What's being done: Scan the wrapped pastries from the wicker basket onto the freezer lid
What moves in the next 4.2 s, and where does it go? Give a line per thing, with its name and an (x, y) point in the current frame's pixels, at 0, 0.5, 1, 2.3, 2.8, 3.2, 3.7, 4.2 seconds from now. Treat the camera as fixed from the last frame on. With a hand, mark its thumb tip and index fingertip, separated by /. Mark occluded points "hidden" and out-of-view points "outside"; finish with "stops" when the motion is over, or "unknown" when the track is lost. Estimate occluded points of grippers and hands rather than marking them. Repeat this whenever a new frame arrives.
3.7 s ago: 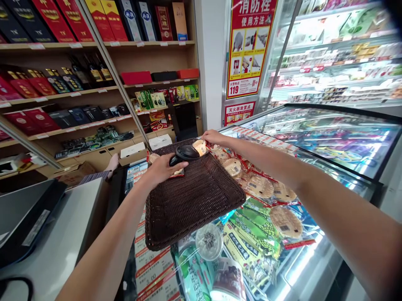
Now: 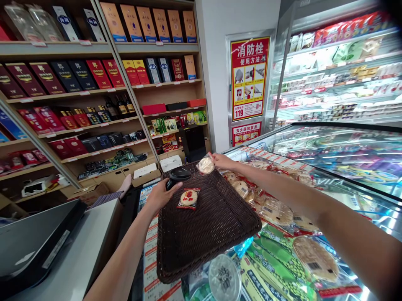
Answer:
black handheld barcode scanner: (177, 176) (172, 177) (167, 181) (275, 270) (272, 299) (269, 300) outside outside
left hand: (181, 183)/(177, 182) (177, 184)/(173, 188) (173, 187)/(169, 192) (280, 296)/(250, 265) outside/(259, 285) outside/(253, 272) (278, 278)/(243, 236) (295, 233)/(246, 171)
right hand: (212, 160)/(212, 160) (202, 179)/(203, 174) (194, 195)/(190, 189) (281, 191)/(273, 181) (292, 208)/(280, 196) (302, 212)/(292, 201) (304, 222)/(309, 222) (294, 214)/(286, 158)

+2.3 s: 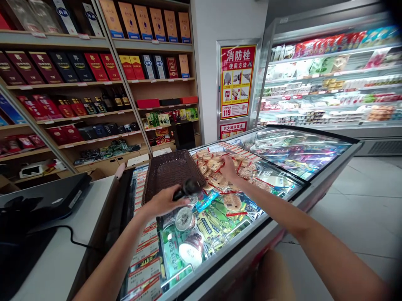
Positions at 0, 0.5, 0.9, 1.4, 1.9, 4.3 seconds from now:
black handheld barcode scanner: (187, 189) (196, 214) stops
left hand: (189, 200)/(185, 197) (195, 226)/(196, 214) (194, 228)/(194, 209) (191, 195)/(184, 184) (202, 178)/(185, 151) (196, 231)/(194, 213)
right hand: (222, 169)/(218, 163) (229, 181)/(225, 174) (230, 181)/(226, 175) (213, 178)/(218, 179) (207, 173)/(208, 146) (229, 204)/(230, 194)

